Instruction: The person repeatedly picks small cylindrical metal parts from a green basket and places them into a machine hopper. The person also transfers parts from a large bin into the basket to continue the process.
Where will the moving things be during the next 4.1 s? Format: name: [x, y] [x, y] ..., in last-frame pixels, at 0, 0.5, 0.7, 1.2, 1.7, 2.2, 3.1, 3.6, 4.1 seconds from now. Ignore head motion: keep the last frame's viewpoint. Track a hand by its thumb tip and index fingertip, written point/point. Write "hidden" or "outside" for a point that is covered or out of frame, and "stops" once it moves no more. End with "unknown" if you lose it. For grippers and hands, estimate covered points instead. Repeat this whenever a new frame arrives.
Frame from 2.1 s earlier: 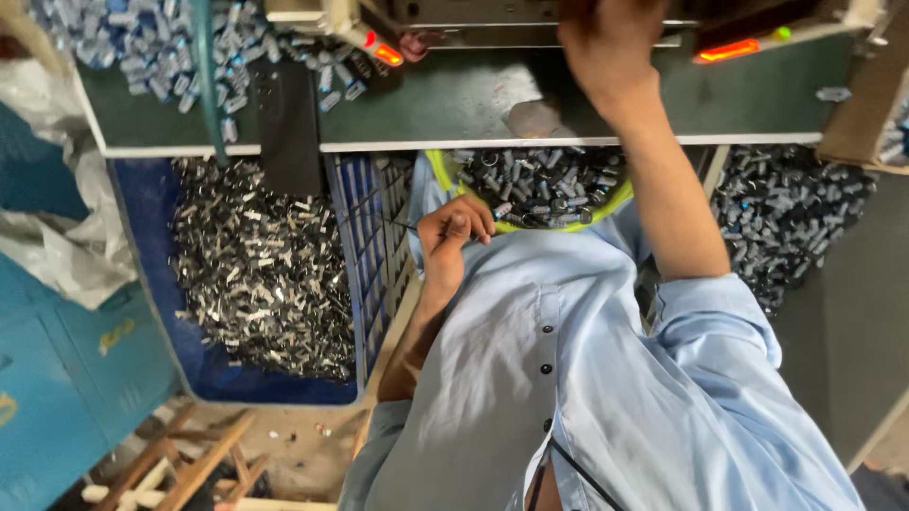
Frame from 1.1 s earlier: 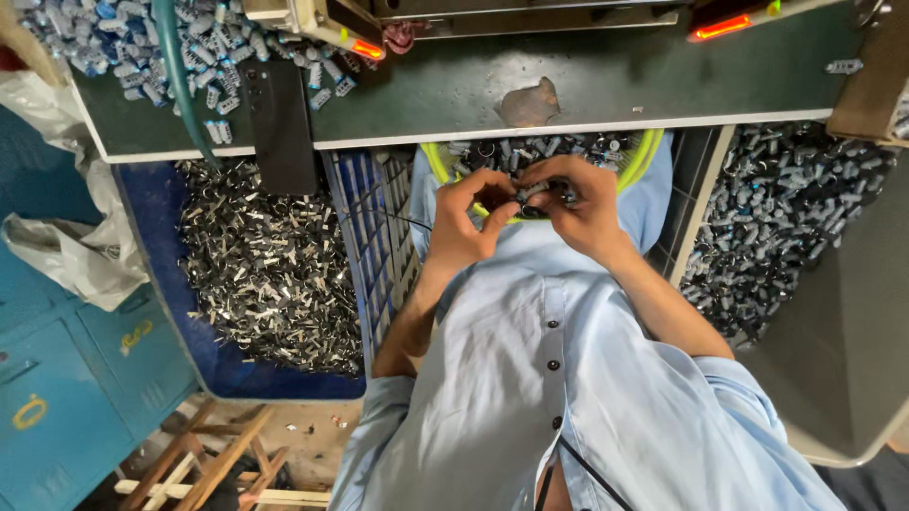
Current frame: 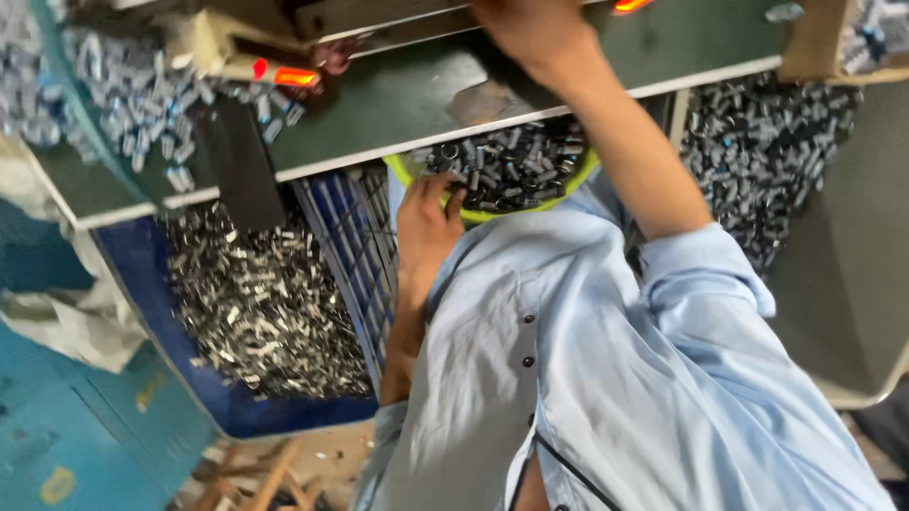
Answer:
small grey-blue cylindrical part: hidden hidden hidden [507, 174] [513, 173] outside hidden hidden hidden
left hand: [457, 189]/[452, 175] [478, 186]/[481, 173] [478, 200]/[475, 184] [495, 186]/[490, 175] [490, 204]/[495, 190] [441, 257]/[467, 238] [491, 198]/[488, 196] [512, 200]/[506, 195] [502, 180]/[497, 168]

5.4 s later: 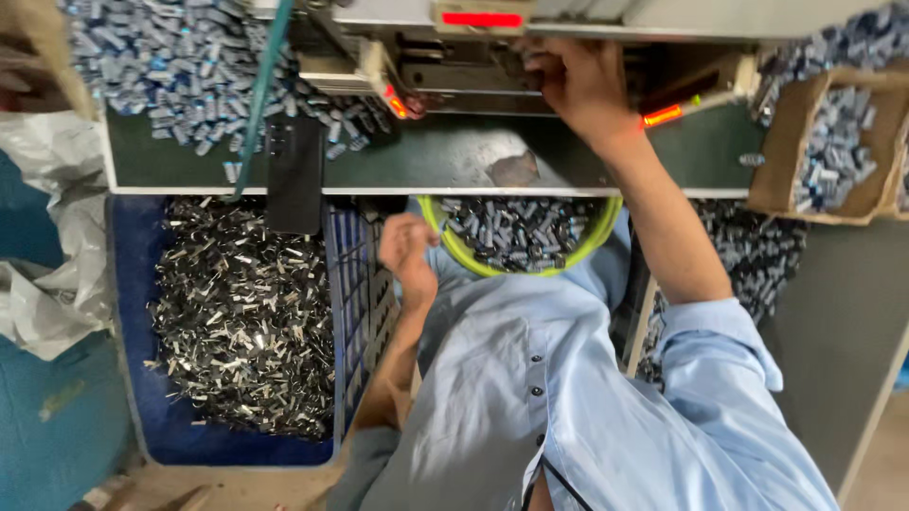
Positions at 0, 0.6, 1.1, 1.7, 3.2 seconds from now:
left hand: [419, 227]/[422, 222] [542, 235]/[541, 230] [558, 234]/[556, 224] [539, 234]/[537, 228] [464, 231]/[462, 212]
right hand: [553, 86]/[529, 47] [594, 228]/[597, 225] [572, 234]/[571, 218] [563, 225]/[580, 214] [524, 71]/[520, 51]

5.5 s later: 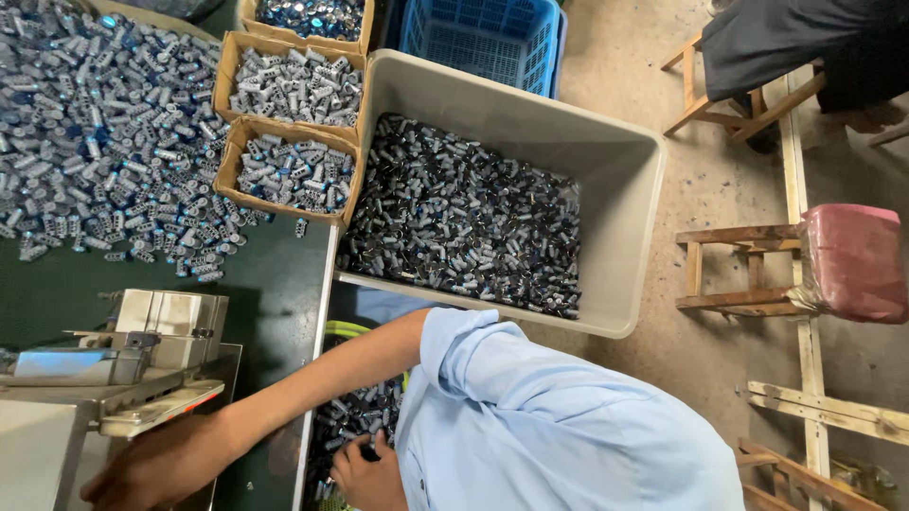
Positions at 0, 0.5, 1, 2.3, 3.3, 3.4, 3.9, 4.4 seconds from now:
small grey-blue cylindrical part: hidden hidden hidden hidden [347, 429] [349, 436] [359, 439] [331, 391]
left hand: [376, 423]/[360, 429] [384, 426]/[362, 421] [381, 424]/[365, 420] [380, 424]/[363, 419] [351, 437]/[343, 437] [355, 445]/[342, 446] [365, 443]/[358, 449] [351, 452]/[347, 448]

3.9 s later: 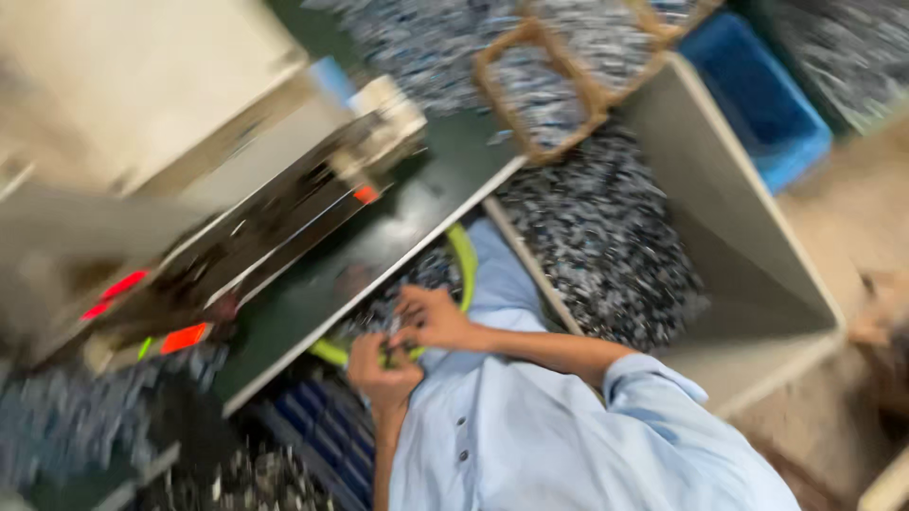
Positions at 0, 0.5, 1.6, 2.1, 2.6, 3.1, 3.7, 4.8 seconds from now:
small grey-blue cylindrical part: [393, 331] [403, 279] hidden hidden hidden hidden hidden hidden
small grey-blue cylindrical part: hidden hidden hidden hidden hidden [387, 325] [398, 296] hidden
left hand: [394, 338]/[387, 337] [382, 334]/[381, 329] outside [371, 337]/[359, 332] [372, 357]/[366, 356] [385, 334]/[385, 327] [378, 343]/[375, 337] [362, 355]/[380, 358]
right hand: [388, 338]/[395, 311] [402, 283]/[408, 265] [362, 263]/[345, 271] [388, 324]/[371, 312] [374, 325]/[355, 317] [385, 325]/[371, 323] [397, 296]/[396, 282] [347, 256]/[322, 254]

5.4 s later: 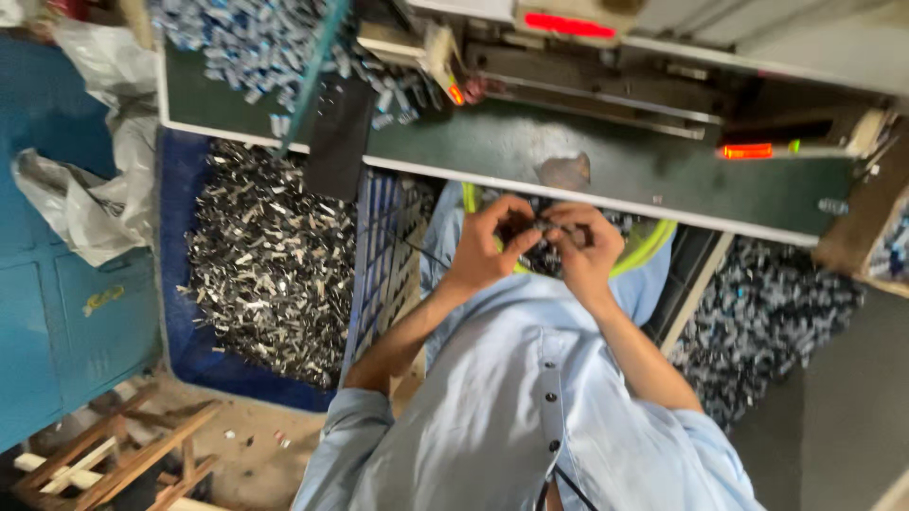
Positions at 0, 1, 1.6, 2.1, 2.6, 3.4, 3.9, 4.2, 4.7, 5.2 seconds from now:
small grey-blue cylindrical part: hidden hidden hidden hidden hidden hidden hidden hidden [538, 235] [579, 232]
left hand: [533, 234]/[526, 220] [457, 272]/[467, 249] [521, 232]/[520, 224] [534, 220]/[544, 210] [546, 250]/[550, 239] [420, 287]/[415, 267] [517, 238]/[515, 227] [537, 208]/[530, 203] [548, 241]/[542, 228] [537, 262]/[544, 251]
right hand: [545, 228]/[554, 217] [640, 71]/[634, 75] [592, 236]/[579, 231] [583, 246]/[584, 236] [572, 231]/[585, 224] [575, 233]/[598, 213] [640, 56]/[623, 55] [632, 72]/[619, 53] [563, 248]/[567, 231] [578, 230]/[594, 226]

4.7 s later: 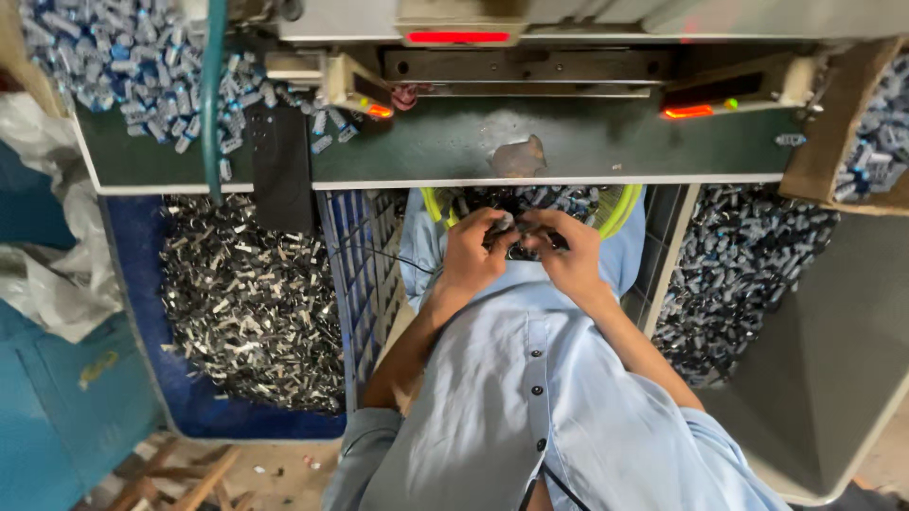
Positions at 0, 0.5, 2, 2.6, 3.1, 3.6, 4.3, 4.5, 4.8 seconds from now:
small grey-blue cylindrical part: [504, 223] [546, 211] hidden hidden hidden hidden hidden hidden hidden
small grey-blue cylindrical part: hidden hidden [522, 221] [560, 101] hidden hidden hidden hidden hidden
small grey-blue cylindrical part: hidden hidden hidden hidden hidden hidden [532, 230] [554, 209] [566, 135]
left hand: [515, 227]/[507, 215] [506, 253]/[510, 242] [511, 227]/[508, 234] [470, 244]/[476, 237] [510, 212]/[516, 195] [515, 210]/[510, 209] [513, 244]/[517, 240] [492, 260]/[499, 261] [462, 218]/[473, 219]
right hand: [532, 230]/[533, 213] [544, 209]/[559, 202] [526, 221]/[539, 212] [566, 110]/[575, 92] [562, 33]/[555, 38] [549, 182]/[535, 181] [532, 230]/[552, 223] [552, 211]/[562, 201] [569, 132]/[590, 121]

